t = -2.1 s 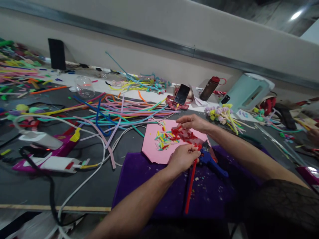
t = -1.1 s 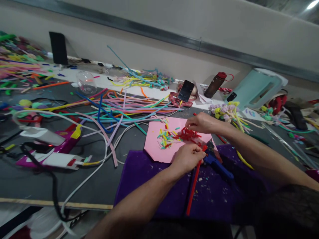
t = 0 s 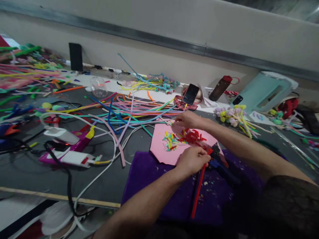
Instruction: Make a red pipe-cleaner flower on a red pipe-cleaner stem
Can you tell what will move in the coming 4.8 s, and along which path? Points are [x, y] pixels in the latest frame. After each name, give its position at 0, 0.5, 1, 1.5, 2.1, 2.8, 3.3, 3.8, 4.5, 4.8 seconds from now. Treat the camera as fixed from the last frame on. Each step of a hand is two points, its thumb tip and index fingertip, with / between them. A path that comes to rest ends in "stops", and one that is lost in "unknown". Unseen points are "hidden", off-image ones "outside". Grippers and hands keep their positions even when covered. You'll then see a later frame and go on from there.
right hand: [178, 124]/[177, 124] [175, 124]/[174, 124] [188, 130]/[185, 131] [184, 128]/[180, 128] [188, 126]/[186, 126] [182, 136]/[177, 135] [178, 134]/[175, 135] [182, 133]/[179, 134] [180, 147]/[175, 148] [177, 149]/[172, 151]

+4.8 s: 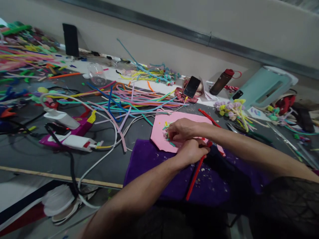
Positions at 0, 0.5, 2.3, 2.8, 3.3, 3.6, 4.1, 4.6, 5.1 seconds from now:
red pipe-cleaner stem: [197, 172] [196, 170] hidden [170, 142] stops
right hand: [176, 138]/[171, 139] [190, 124]/[187, 124] [194, 130]/[190, 130] [184, 127]/[184, 127] [182, 129]/[182, 129] [196, 124]/[192, 123] [189, 132]/[187, 130] [191, 126]/[189, 126] [182, 123]/[182, 121]

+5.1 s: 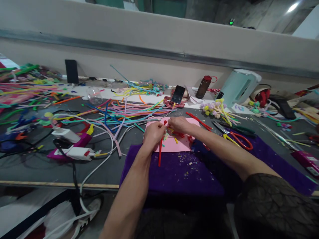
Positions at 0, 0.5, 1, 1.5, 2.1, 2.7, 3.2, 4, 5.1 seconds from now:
red pipe-cleaner stem: [161, 143] [161, 143] [162, 144] [162, 143] [162, 142] [170, 149] [176, 144] [184, 138] [186, 160]
blue glue gun: [200, 147] [200, 147] [200, 147] [200, 147] [200, 147] [200, 147] [200, 147] [202, 144] [218, 131]
left hand: [164, 128]/[165, 131] [165, 127]/[166, 131] [166, 128]/[166, 131] [166, 128]/[167, 130] [169, 123]/[169, 126] [181, 130]/[179, 133] unknown
right hand: [170, 127]/[171, 125] [185, 132]/[182, 134] [184, 129]/[182, 131] [183, 130]/[184, 131] [196, 123]/[194, 126] [210, 138]/[207, 140] [209, 138]/[208, 143] [207, 150]/[209, 145] [224, 132]/[212, 139]

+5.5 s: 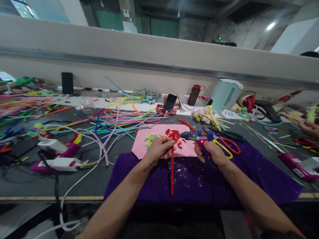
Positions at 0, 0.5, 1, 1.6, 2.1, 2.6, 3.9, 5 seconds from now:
right hand: [204, 142]/[198, 152] [201, 145]/[199, 154] stops

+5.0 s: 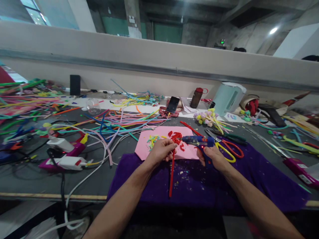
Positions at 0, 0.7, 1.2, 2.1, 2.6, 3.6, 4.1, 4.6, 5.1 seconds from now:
red pipe-cleaner stem: [172, 169] [172, 169] [172, 170] [171, 168] [163, 163] [166, 167] [167, 167] [168, 168] [171, 168]
blue glue gun: [202, 143] [201, 143] [201, 144] [203, 143] [202, 152] [200, 163] stops
left hand: [178, 145]/[176, 148] [179, 145]/[176, 149] [179, 146]/[176, 149] [178, 143]/[175, 148] [168, 136]/[169, 139] [174, 140]/[173, 143] [176, 141]/[173, 144] [176, 141]/[175, 145] [176, 141]/[175, 147]
right hand: [203, 148]/[201, 159] [201, 150]/[201, 161] [200, 151]/[203, 163] [203, 151]/[203, 162] [203, 158]/[203, 152] [190, 141]/[184, 143] [184, 143]/[182, 144] [183, 139]/[179, 137] [178, 143]/[177, 143]

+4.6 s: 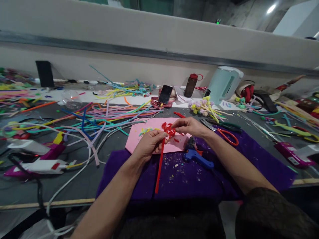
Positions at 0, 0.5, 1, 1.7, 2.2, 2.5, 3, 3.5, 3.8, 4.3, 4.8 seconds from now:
red pipe-cleaner stem: [161, 164] [164, 164] [164, 166] [162, 167] [148, 163] [145, 162] stops
small red pipe-cleaner petal: [170, 131] [167, 135] [168, 133] [168, 134] [175, 127] [174, 129] [174, 131] [174, 135] [174, 141] stops
left hand: [168, 134]/[168, 138] [169, 134]/[168, 141] [168, 134]/[168, 143] [169, 134]/[168, 144] [169, 139]/[170, 143] [169, 142]/[170, 146] [170, 142]/[171, 147] [170, 143]/[171, 148] [171, 145]/[172, 150] stops
right hand: [177, 131]/[172, 130] [171, 136]/[169, 137] [171, 135]/[171, 137] [170, 135]/[171, 135] [177, 128]/[176, 129] [176, 132]/[176, 133] [176, 134]/[176, 136] [176, 137]/[178, 139] [177, 140]/[180, 141] [178, 142]/[181, 143] [178, 138]/[182, 140]

